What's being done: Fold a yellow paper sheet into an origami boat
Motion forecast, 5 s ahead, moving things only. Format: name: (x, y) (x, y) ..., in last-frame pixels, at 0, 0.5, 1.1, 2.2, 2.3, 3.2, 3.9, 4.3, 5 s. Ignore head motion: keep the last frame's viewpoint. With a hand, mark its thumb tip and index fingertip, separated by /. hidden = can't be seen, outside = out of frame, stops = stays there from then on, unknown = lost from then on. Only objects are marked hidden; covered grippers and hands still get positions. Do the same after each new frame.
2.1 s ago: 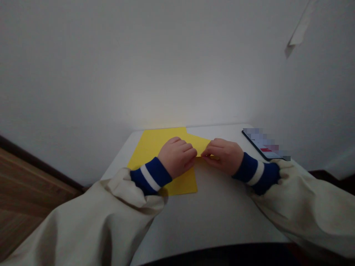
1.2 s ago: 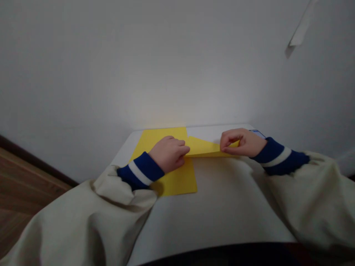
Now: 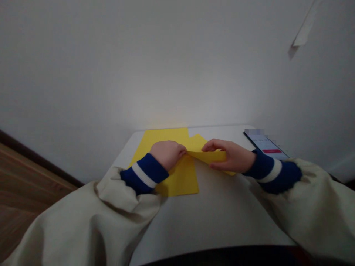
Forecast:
folded yellow paper sheet: (204, 153) (197, 154) (205, 154) stops
left hand: (184, 151)/(182, 155) (181, 147)/(183, 142) (198, 159)/(188, 164) (193, 145)/(198, 151) (194, 144)/(198, 151) (193, 141)/(202, 150) (189, 139)/(194, 141) (182, 137)/(188, 133) (178, 141)/(184, 139)
right hand: (210, 164)/(204, 153) (211, 165)/(206, 166) (208, 148)/(211, 147) (209, 144)/(203, 138) (209, 144)/(202, 139) (208, 145)/(201, 140) (210, 142)/(206, 133) (211, 142)/(205, 135) (217, 138)/(213, 137)

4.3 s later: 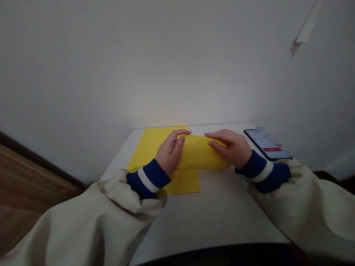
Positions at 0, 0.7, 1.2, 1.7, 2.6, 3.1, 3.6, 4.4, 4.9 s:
folded yellow paper sheet: (203, 152) (204, 153) (204, 159) (204, 159) (204, 161) (206, 160) (207, 161) (204, 159) (204, 159)
left hand: (183, 137)/(189, 133) (179, 141)/(185, 139) (180, 148)/(185, 149) (182, 150)/(185, 152) (187, 157)/(193, 156) (183, 162)/(190, 157) (184, 171)/(191, 156) (191, 158)/(186, 150) (191, 158)/(183, 149)
right hand: (211, 142)/(204, 136) (216, 138)/(213, 137) (212, 145)/(209, 146) (212, 147)/(209, 147) (214, 150)/(207, 153) (208, 153)/(211, 155) (209, 156)/(211, 153) (208, 156)/(209, 151) (208, 156)/(209, 150)

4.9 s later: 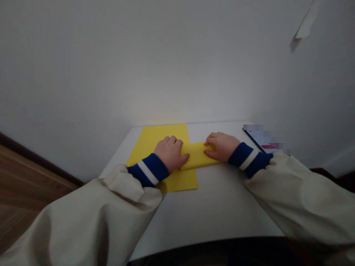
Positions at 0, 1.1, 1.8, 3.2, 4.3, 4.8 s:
folded yellow paper sheet: (201, 155) (201, 156) (201, 153) (200, 146) (204, 156) (203, 157)
left hand: (188, 154)/(180, 146) (192, 156)/(177, 145) (187, 144)/(184, 140) (183, 136)/(177, 137) (182, 145)/(182, 146) (183, 147)/(185, 149)
right hand: (205, 151)/(206, 146) (203, 152)/(204, 143) (203, 148)/(200, 139) (209, 135)/(213, 132) (208, 142)/(206, 141) (207, 143)/(207, 144)

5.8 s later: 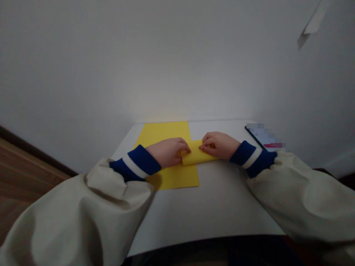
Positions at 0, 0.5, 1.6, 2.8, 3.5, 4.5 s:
left hand: (180, 157)/(191, 154) (182, 163)/(191, 157) (189, 152)/(188, 149) (190, 161)/(188, 150) (190, 162)/(188, 153) (187, 156)/(187, 151)
right hand: (201, 148)/(203, 151) (202, 149)/(203, 152) (196, 152)/(198, 149) (199, 164)/(199, 149) (216, 163)/(206, 142) (203, 166)/(196, 157)

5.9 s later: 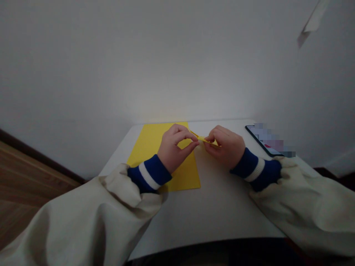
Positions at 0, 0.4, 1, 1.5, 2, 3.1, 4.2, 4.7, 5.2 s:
left hand: (198, 141)/(195, 140) (198, 141)/(195, 140) (198, 142)/(194, 143) (199, 144)/(195, 144) (199, 146)/(191, 148) (199, 146)/(195, 148) (196, 147)/(198, 150) (186, 139)/(185, 143) (176, 132)/(177, 133)
right hand: (207, 142)/(210, 144) (205, 143)/(209, 145) (206, 144)/(208, 147) (207, 142)/(209, 146) (206, 145)/(207, 148) (204, 146)/(206, 148) (205, 148)/(206, 149) (217, 142)/(217, 143) (219, 140)/(220, 140)

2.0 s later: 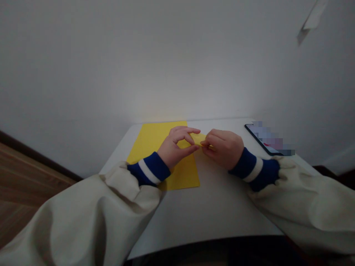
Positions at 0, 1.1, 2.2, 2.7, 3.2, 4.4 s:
left hand: (198, 145)/(190, 148) (198, 146)/(194, 147) (195, 146)/(197, 150) (185, 138)/(185, 142) (175, 132)/(176, 132) (191, 150)/(189, 150)
right hand: (205, 144)/(207, 147) (203, 145)/(205, 147) (204, 147)/(205, 149) (216, 141)/(216, 142) (218, 139)/(219, 140) (199, 151)/(197, 151)

